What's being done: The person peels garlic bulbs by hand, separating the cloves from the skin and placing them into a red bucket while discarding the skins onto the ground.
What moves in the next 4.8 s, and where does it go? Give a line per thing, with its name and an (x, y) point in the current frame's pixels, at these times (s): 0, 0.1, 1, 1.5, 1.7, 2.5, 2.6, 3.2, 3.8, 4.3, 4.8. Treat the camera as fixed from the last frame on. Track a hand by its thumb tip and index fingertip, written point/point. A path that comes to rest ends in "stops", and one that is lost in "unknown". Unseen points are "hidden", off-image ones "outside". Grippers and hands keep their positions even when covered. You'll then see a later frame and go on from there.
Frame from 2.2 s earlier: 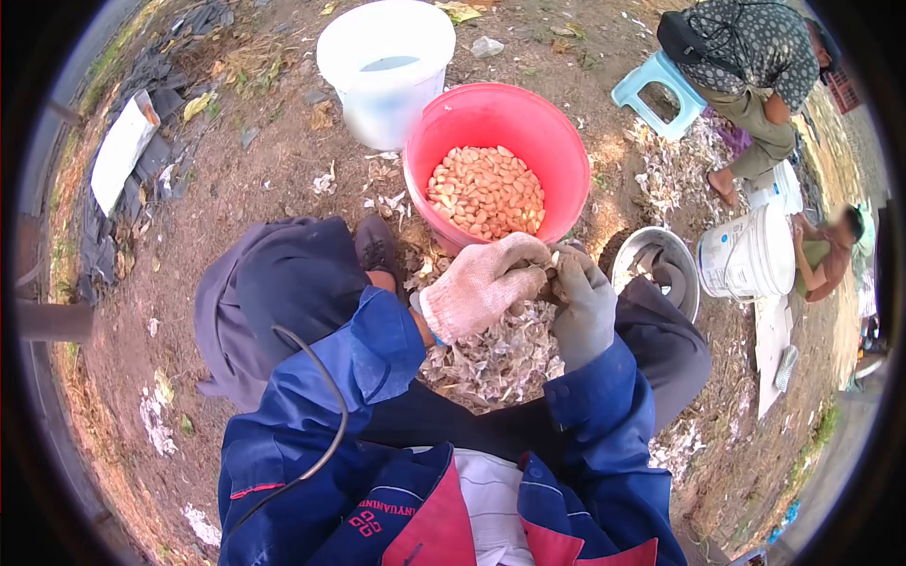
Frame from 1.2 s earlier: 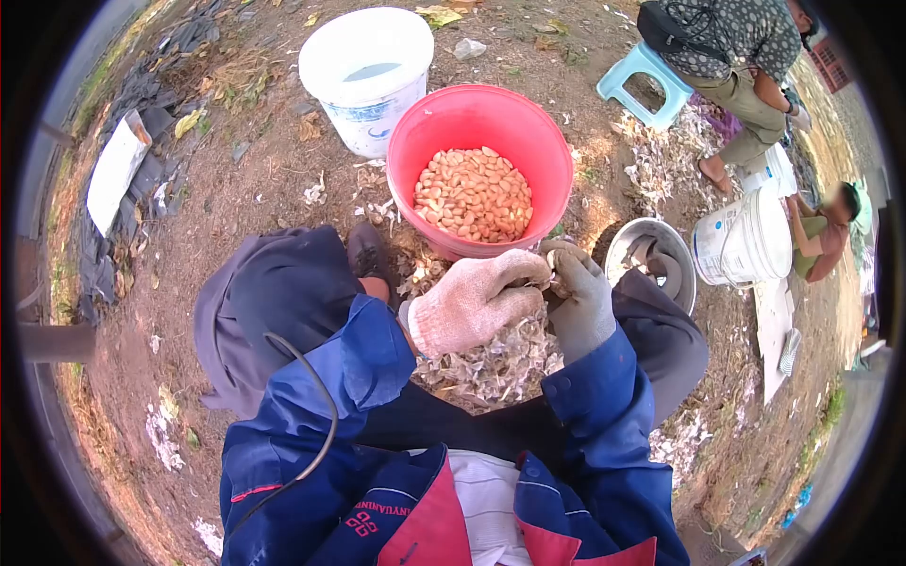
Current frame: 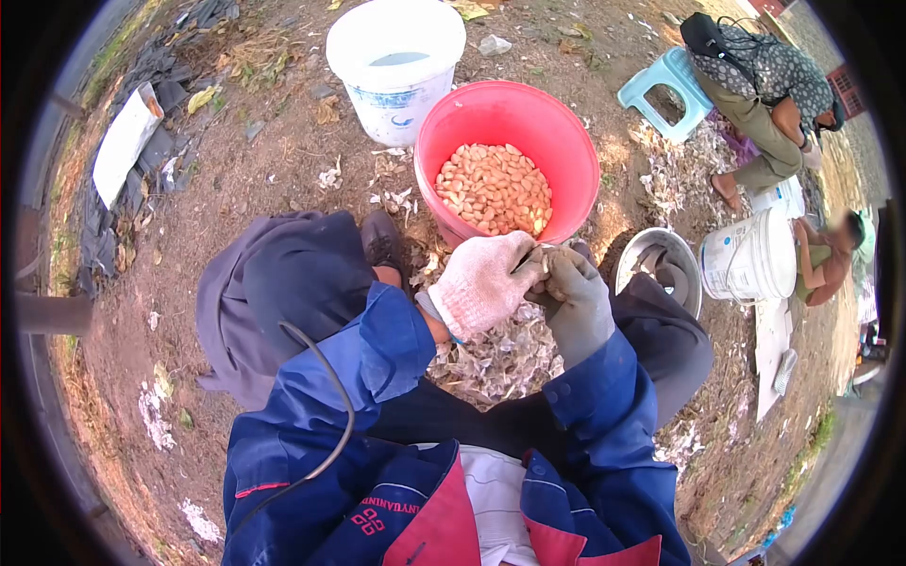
small metal knife: (522, 260) (522, 261) (498, 220) (464, 209) (481, 218) (503, 226) (507, 229) (522, 236) (524, 240) stops
garlic cloves in papery skin: (546, 263) (546, 264) (549, 260) (547, 233) (544, 238) (545, 236) (548, 235) (545, 237) (547, 242) (553, 257) (550, 254)
left hand: (537, 268)/(528, 265) (537, 264)/(528, 263) (524, 236)/(524, 233) (493, 222)/(492, 225) (504, 227)/(499, 225) (541, 241)/(538, 235) (549, 242)/(543, 235) (542, 246)/(542, 231) (540, 249)/(543, 237) (547, 257)/(550, 253) (552, 260)/(547, 260)
right hand: (559, 254)/(535, 257) (558, 254)/(535, 257) (552, 260)/(545, 248) (560, 192)/(535, 202) (566, 191)/(522, 206) (553, 247)/(548, 234) (553, 244)/(548, 233) (558, 240)/(547, 230) (561, 237)/(546, 246) (568, 242)/(551, 250) (550, 261)/(545, 244)

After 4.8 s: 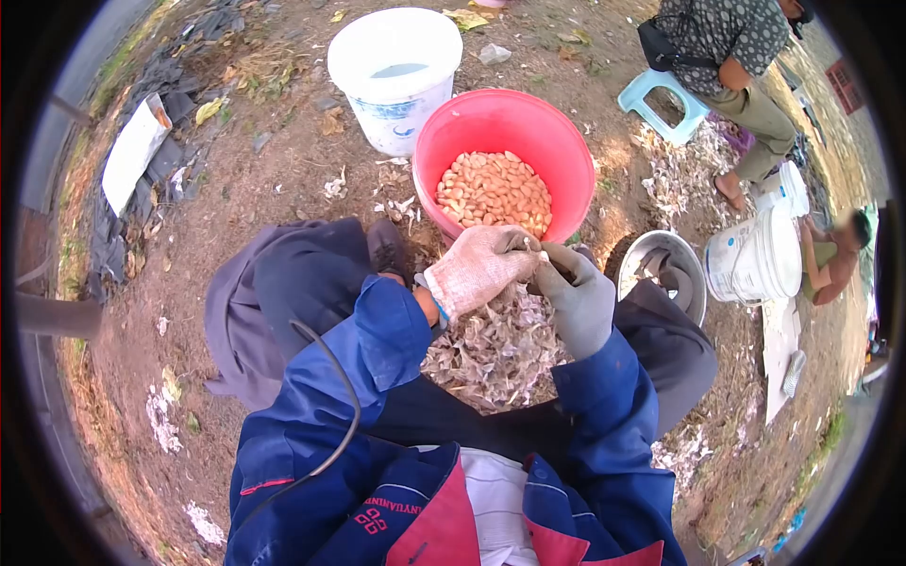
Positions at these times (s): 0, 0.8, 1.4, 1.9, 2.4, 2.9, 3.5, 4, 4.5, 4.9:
small metal knife: (518, 246) (528, 266) (520, 249) hidden hidden hidden hidden (529, 231) (516, 244) (523, 236)
garlic cloves in papery skin: (542, 256) (555, 261) (567, 243) (565, 244) (567, 249) (558, 257) (553, 258) stops
left hand: (543, 261)/(539, 262) (546, 284)/(543, 268) (546, 272)/(540, 257) (556, 295)/(554, 262) (511, 360)/(502, 370) (532, 258)/(532, 245) (543, 268)/(550, 249) (529, 239)/(535, 233) (536, 264)/(537, 262) (543, 259)/(549, 254)
right hand: (542, 263)/(538, 247) (572, 245)/(562, 247) (565, 251)/(563, 235) (567, 247)/(553, 239) (563, 256)/(566, 243) (555, 265)/(565, 250) (553, 271)/(564, 253) (553, 261)/(554, 259) (551, 267)/(546, 274) (557, 266)/(545, 276)

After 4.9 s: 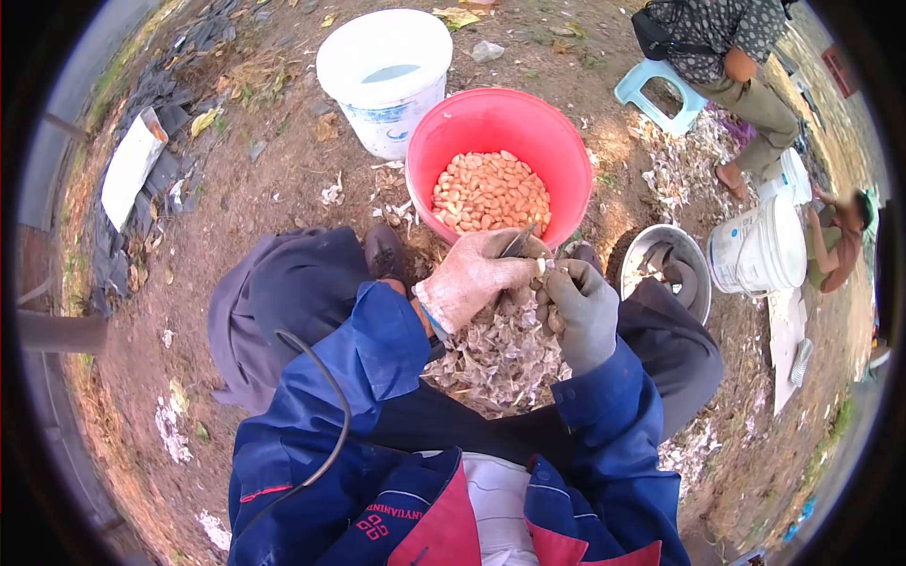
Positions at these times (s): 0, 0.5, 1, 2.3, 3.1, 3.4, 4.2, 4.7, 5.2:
small metal knife: (517, 242) (520, 244) (476, 173) (514, 259) (503, 242) (505, 242) (510, 242) (498, 236) (513, 247)
garlic cloves in papery skin: (544, 265) (547, 264) (573, 306) (539, 267) (544, 266) (539, 272) (556, 269) (554, 265) (545, 276)
left hand: (538, 266)/(545, 260) (548, 266)/(553, 254) (507, 181)/(489, 159) (536, 270)/(534, 253) (540, 258)/(538, 266) (538, 255)/(536, 265) (544, 260)/(538, 265) (533, 255)/(534, 260) (543, 262)/(541, 266)
right hand: (554, 271)/(543, 281) (573, 263)/(562, 267) (584, 261)/(569, 269) (555, 265)/(548, 262) (537, 280)/(553, 250) (539, 278)/(548, 260) (590, 254)/(566, 255) (586, 255)/(574, 255) (545, 270)/(539, 279)

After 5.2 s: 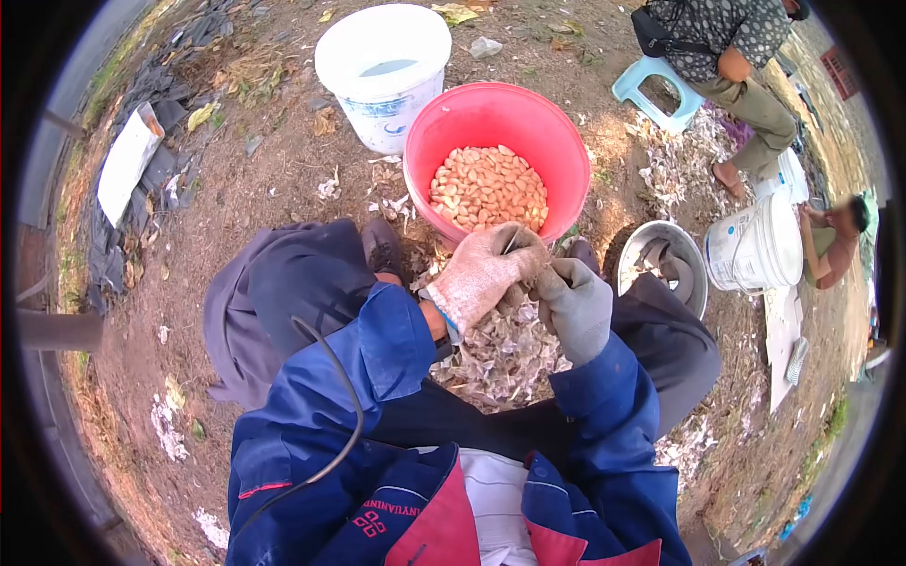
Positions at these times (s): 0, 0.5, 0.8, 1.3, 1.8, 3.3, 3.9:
garlic cloves in papery skin: (544, 269) (535, 286) (534, 290) (533, 287) (543, 290) (541, 285) (547, 274)
right hand: (543, 262)/(537, 272) (545, 280)/(539, 297) (548, 285)/(538, 296) (553, 285)/(540, 289) (562, 265)/(547, 282) (529, 284)/(528, 283) (533, 274)/(540, 268)

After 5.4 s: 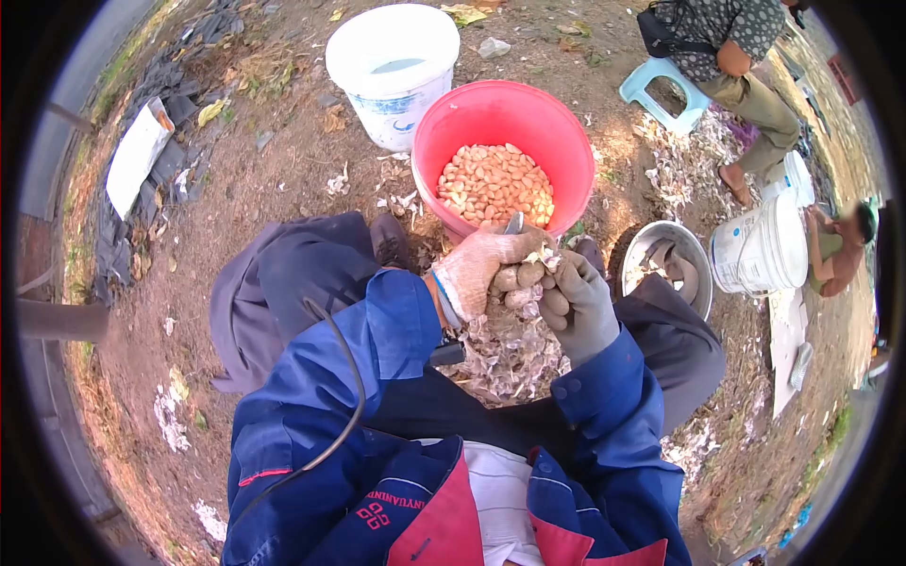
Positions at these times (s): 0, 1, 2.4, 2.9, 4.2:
small metal knife: (514, 224) (525, 237) (533, 250) hidden (530, 248)
garlic cloves in papery skin: (542, 260) (557, 268) (556, 257) (563, 247) (562, 253)
left hand: (538, 233)/(548, 251) (560, 256)/(560, 265) (549, 270)/(547, 246) (548, 239)/(556, 246) (552, 260)/(553, 244)
right hand: (570, 258)/(555, 271) (589, 244)/(575, 256) (550, 264)/(554, 247) (571, 258)/(565, 240) (572, 255)/(560, 261)

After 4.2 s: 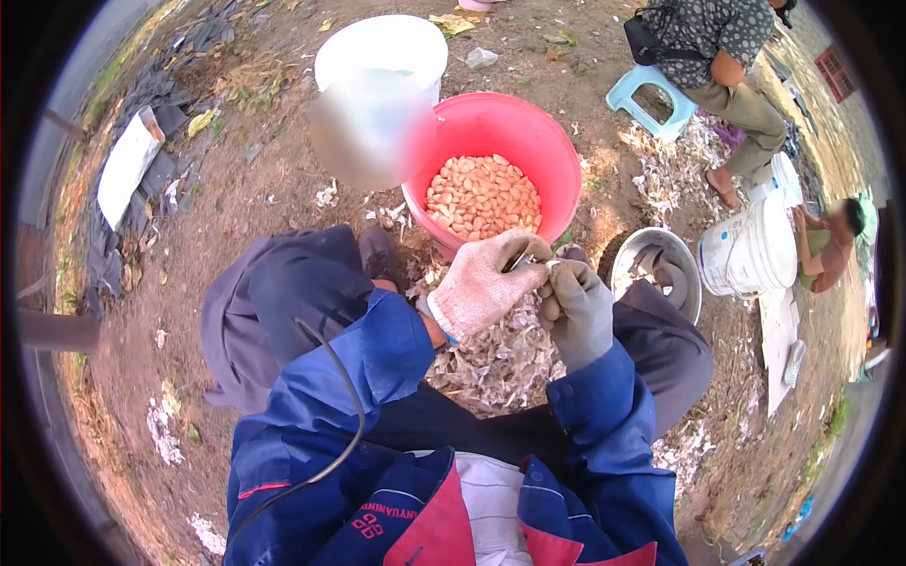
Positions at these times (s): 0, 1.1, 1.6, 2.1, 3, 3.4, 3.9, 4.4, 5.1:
small metal knife: (518, 260) (500, 243) (500, 249) (498, 248) (504, 259) (504, 260) (496, 250) stops
garlic cloves in papery skin: (551, 265) (536, 264) (532, 275) (535, 269) (537, 282) (531, 281) (534, 270) stops
left hand: (541, 271)/(541, 255) (533, 263)/(532, 260) (528, 269)/(527, 268) (533, 263)/(531, 268) (531, 274)/(526, 270) (521, 275)/(522, 273) (531, 264)/(530, 266) (536, 272)/(533, 268) (534, 272)/(535, 267)
right hand: (560, 266)/(548, 272) (550, 267)/(542, 272) (525, 285)/(530, 273) (536, 278)/(541, 271) (528, 283)/(535, 274) (520, 287)/(526, 277) (534, 279)/(540, 271) (539, 283)/(543, 275) (543, 279)/(534, 286)

